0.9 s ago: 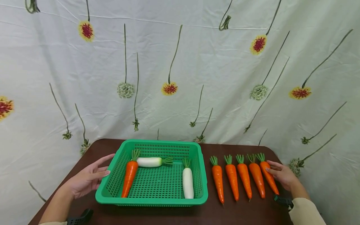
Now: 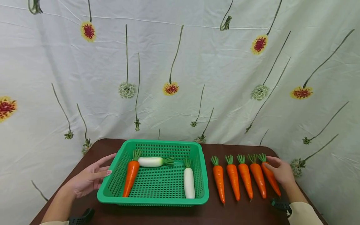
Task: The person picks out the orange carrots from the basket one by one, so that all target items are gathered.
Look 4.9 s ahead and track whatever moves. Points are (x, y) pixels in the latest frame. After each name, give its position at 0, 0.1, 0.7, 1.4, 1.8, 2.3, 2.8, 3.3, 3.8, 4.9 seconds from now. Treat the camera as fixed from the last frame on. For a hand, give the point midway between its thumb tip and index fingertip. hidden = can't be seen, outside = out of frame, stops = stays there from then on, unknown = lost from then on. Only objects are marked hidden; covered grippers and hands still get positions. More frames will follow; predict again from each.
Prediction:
right hand: (257, 160) (255, 159) (235, 155) (207, 156) (196, 154) (183, 159) (171, 162) (163, 158) (153, 157) (135, 160)

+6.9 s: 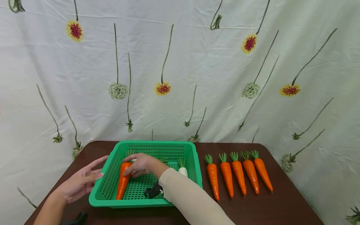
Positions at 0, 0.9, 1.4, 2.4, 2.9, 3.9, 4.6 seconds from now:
orange carrot with green top: (124, 178) (133, 176) (137, 170) (164, 161) (181, 160) (217, 159) (237, 165)
right hand: (116, 168) (122, 164) (125, 158) (153, 147) (172, 145) (210, 146) (229, 151)

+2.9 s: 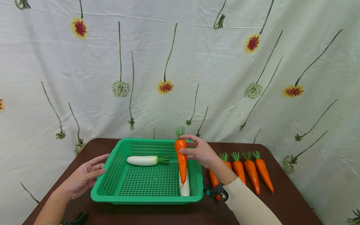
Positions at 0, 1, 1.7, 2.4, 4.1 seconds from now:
orange carrot with green top: (182, 158) (218, 159) (238, 165) (256, 168) (274, 173)
right hand: (173, 144) (212, 145) (231, 151) (250, 153) (261, 163)

